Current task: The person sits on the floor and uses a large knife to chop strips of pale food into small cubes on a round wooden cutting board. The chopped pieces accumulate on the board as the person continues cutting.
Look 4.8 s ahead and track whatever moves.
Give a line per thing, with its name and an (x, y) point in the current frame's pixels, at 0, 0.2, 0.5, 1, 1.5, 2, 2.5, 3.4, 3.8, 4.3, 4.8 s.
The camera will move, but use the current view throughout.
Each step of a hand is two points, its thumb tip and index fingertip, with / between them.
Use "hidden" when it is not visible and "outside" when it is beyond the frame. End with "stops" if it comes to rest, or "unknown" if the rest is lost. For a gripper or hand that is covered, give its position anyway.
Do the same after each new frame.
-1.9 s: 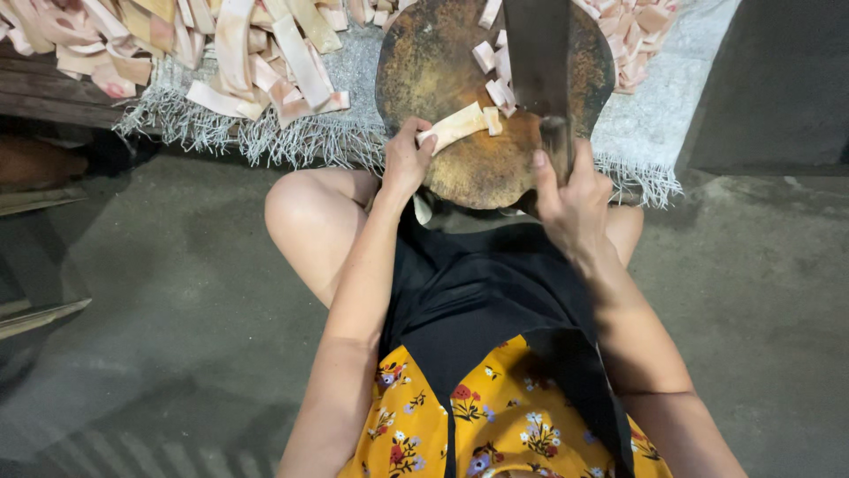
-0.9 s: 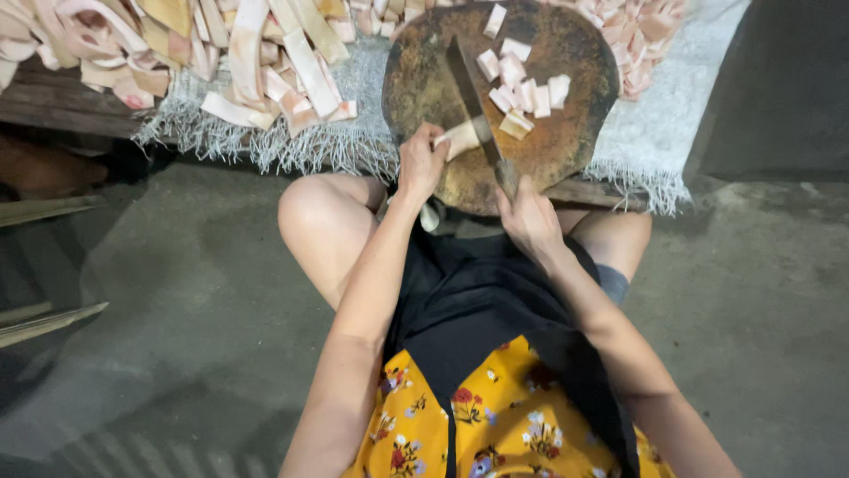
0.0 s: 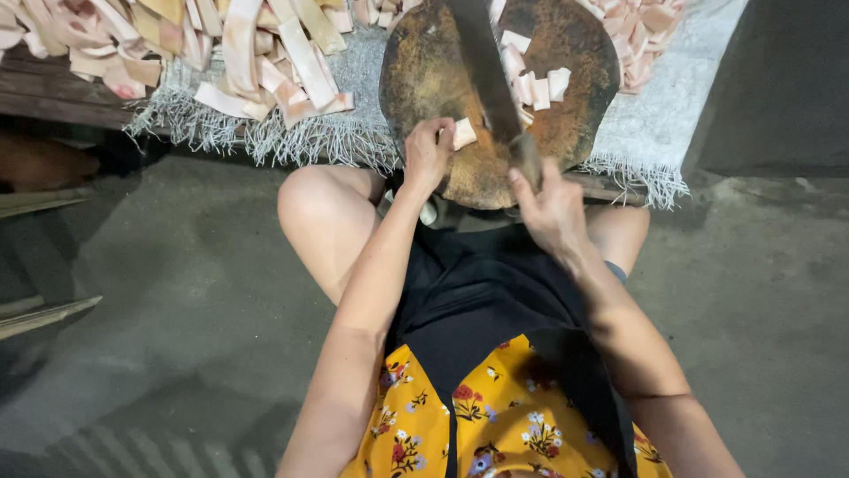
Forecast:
large cleaver: (491, 77) (511, 70) (465, 96) (459, 106) (515, 106) (517, 96) (506, 71) (490, 94) (503, 78) (518, 72) (493, 98)
long pale pork skin strip: (308, 62) (308, 62) (308, 62) (308, 62) (303, 61) (453, 124) (453, 130) (450, 131) (455, 133) stops
left hand: (450, 128)/(446, 124) (441, 121)/(438, 120) (450, 135)/(444, 120) (374, 111)/(361, 92) (329, 87)/(311, 78) (426, 124)/(422, 113) (423, 137)/(420, 129) (432, 134)/(429, 129) (440, 137)/(436, 131) (445, 135)/(441, 128) (445, 131)/(444, 122)
right hand: (512, 176)/(531, 170) (511, 180)/(529, 162) (493, 177)/(511, 175) (500, 198)/(516, 190) (531, 183)/(547, 183) (528, 174)/(546, 180) (516, 161)/(537, 157) (512, 175)/(533, 171) (513, 168)/(533, 161) (528, 174)/(543, 161) (515, 178)/(531, 173)

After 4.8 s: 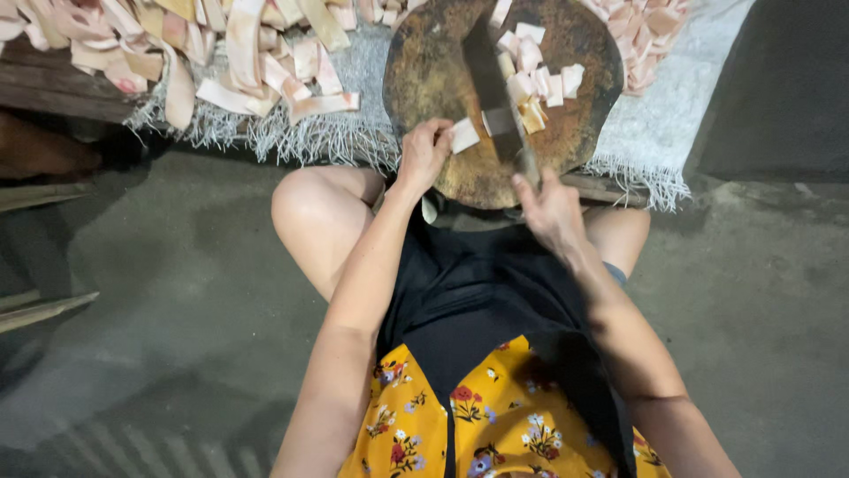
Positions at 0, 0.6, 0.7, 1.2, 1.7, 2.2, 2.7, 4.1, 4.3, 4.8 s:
large cleaver: (497, 96) (472, 98) (493, 81) (460, 133) (517, 100) (520, 98) (518, 96) (522, 102) (523, 102) (477, 102)
thin pork skin strip: hidden hidden hidden (284, 79) (283, 76) (451, 119) (456, 128) (462, 131) (464, 129) (465, 123)
red-tipped pork skin strip: (325, 104) (325, 104) (325, 104) (325, 104) (316, 86) (447, 151) (442, 159) stops
heap of chopped pork skin cubes: (536, 77) (536, 77) (536, 77) (536, 77) (504, 92) (571, 81) stops
left hand: (447, 128)/(446, 119) (447, 132)/(442, 124) (444, 131)/(441, 120) (296, 111)/(285, 104) (304, 75)/(307, 78) (424, 105)/(422, 109) (433, 115)/(426, 111) (446, 108)/(443, 84) (447, 110)/(452, 90) (439, 112)/(434, 104)
right hand: (518, 177)/(534, 173) (502, 173)/(519, 172) (512, 170)/(524, 174) (501, 201)/(520, 193) (534, 176)/(555, 177) (532, 177)/(551, 175) (530, 179)/(550, 179) (533, 183)/(552, 182) (533, 185)/(553, 185) (512, 176)/(532, 176)

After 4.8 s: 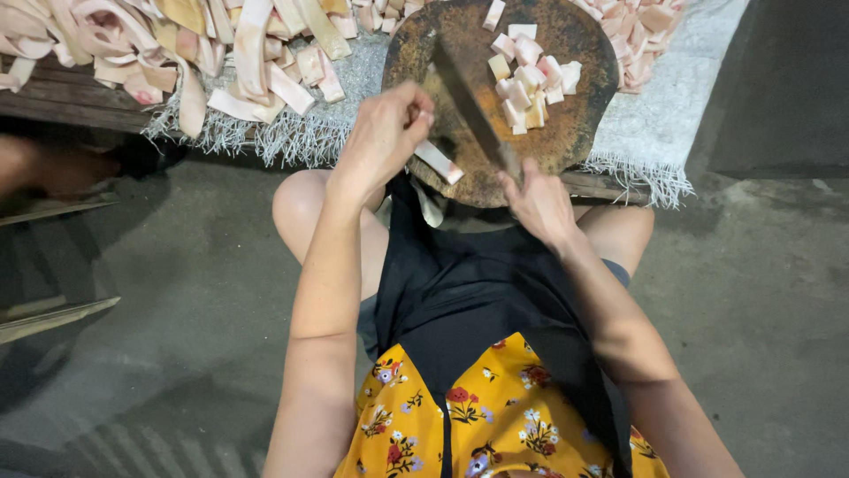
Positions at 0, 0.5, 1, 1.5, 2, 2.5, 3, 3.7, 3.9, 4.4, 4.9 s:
large cleaver: (471, 106) (523, 100) (477, 93) (525, 61) (502, 70) (478, 88) (455, 90) (541, 77) (555, 70) (564, 71) (539, 82)
red-tipped pork skin strip: (436, 161) (436, 161) (436, 161) (436, 161) (436, 161) (436, 161) (436, 161) (440, 157) (440, 146) (438, 126) (440, 108)
left hand: (429, 115)/(424, 108) (432, 119)/(427, 115) (430, 136)/(427, 133) (441, 131)/(438, 127) (445, 130)/(446, 124) (447, 126)/(447, 119) (445, 124)/(441, 117) (417, 133)/(415, 129) (424, 130)/(423, 124) (401, 134)/(398, 123) (406, 126)/(408, 116)
right hand: (507, 177)/(529, 177) (539, 177)/(557, 177) (505, 165)/(529, 162) (522, 154)/(541, 143) (518, 161)/(538, 161) (505, 165)/(526, 167) (488, 170)/(512, 170) (545, 159)/(550, 167) (563, 146)/(555, 157) (587, 142)/(565, 158) (545, 166)/(560, 168)

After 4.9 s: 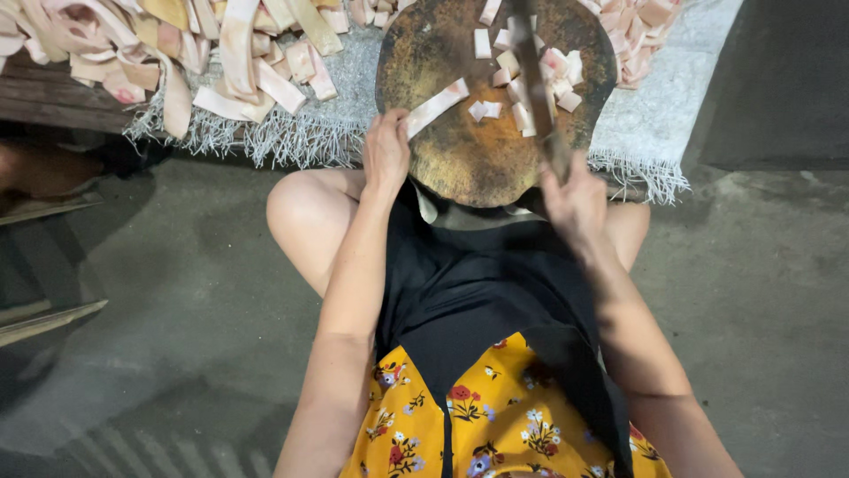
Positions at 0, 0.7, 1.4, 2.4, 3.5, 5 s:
large cleaver: (536, 80) (539, 64) (489, 62) (472, 84) (481, 58) (518, 83)
cream pork skin strip: (314, 27) (314, 27) (314, 27) (314, 27) (314, 27) (307, 8)
left hand: (400, 124)/(402, 114) (413, 120)/(413, 113) (420, 122)/(421, 116) (416, 117)/(417, 111) (422, 118)/(421, 111) (325, 23)/(307, 31)
right hand: (542, 166)/(557, 168) (547, 157)/(562, 152) (513, 149)/(532, 148) (492, 151)/(515, 139) (495, 157)/(515, 146) (527, 167)/(548, 168)

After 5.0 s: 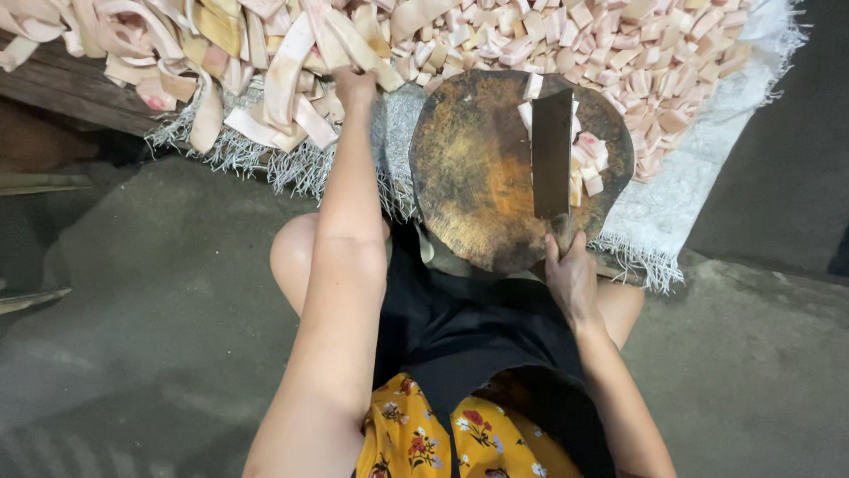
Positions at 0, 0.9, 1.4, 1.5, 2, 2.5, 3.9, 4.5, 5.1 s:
large cleaver: (552, 159) (547, 161) (557, 146) (521, 160) (550, 144) (556, 148) (519, 151) (584, 159) (626, 168)
cream pork skin strip: (363, 52) (489, 187) (478, 193) (478, 193) (474, 193) (479, 191) (479, 195) (471, 195) hidden
heap of chopped pork skin cubes: (584, 157) (584, 157) (584, 157) (584, 157) (584, 157) (584, 157) (584, 157) (584, 157) (605, 147)
left hand: (375, 66)/(355, 69) (463, 191)/(463, 178) (444, 195)/(443, 187) (445, 195)/(444, 188) (450, 195)/(449, 186) (458, 195)/(458, 186) (463, 195)/(462, 178) (446, 186)/(449, 166) (578, 203)/(568, 151)
right hand: (549, 238)/(568, 241) (547, 241)/(564, 243) (546, 233)/(564, 226) (526, 233)/(546, 230) (540, 230)/(560, 226) (549, 233)/(567, 228) (520, 247)/(539, 237) (571, 244)/(581, 245) (595, 241)/(608, 248)

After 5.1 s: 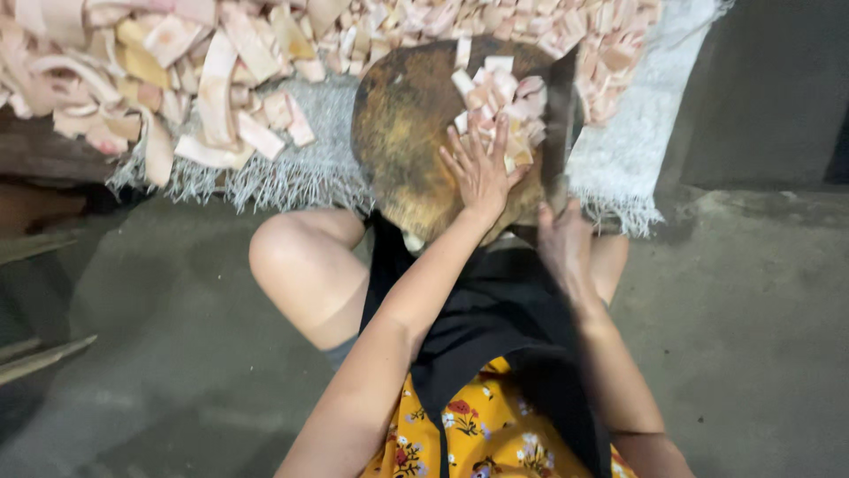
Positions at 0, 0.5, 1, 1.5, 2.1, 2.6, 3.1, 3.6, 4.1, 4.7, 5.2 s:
large cleaver: (561, 122) (528, 37) (565, 97) (570, 100) (561, 100) (563, 98) (570, 92) (564, 124) (549, 129) (548, 130) (521, 135)
heap of chopped pork skin cubes: (504, 109) outside hidden hidden hidden hidden hidden hidden hidden hidden hidden
small pork skin piece: hidden (489, 107) (489, 107) (503, 157) hidden hidden hidden hidden hidden hidden hidden
wide pork skin strip: hidden (338, 5) (338, 5) (338, 5) (338, 5) (338, 5) (313, 54) (482, 179) (482, 179) (482, 179) (470, 177)
wide pinkish pork skin strip: hidden hidden hidden hidden hidden hidden (322, 7) (430, 108) (390, 136) stops
left hand: (528, 167)/(501, 116) outside outside (499, 167)/(503, 149) (468, 119)/(474, 133) (337, 33)/outside (307, 44)/(310, 30) (420, 129)/(432, 118) (432, 171)/(433, 146) (429, 154)/(418, 151) (436, 168)/(430, 161)
right hand: (543, 203)/(561, 208) (526, 125)/(541, 129) (563, 186)/(579, 187) (562, 189)/(581, 191) (555, 188)/(574, 189) (557, 180)/(579, 181) (561, 180)/(582, 179) (557, 208)/(573, 213) (548, 203)/(570, 202) (549, 204)/(571, 203) (534, 216)/(550, 214)

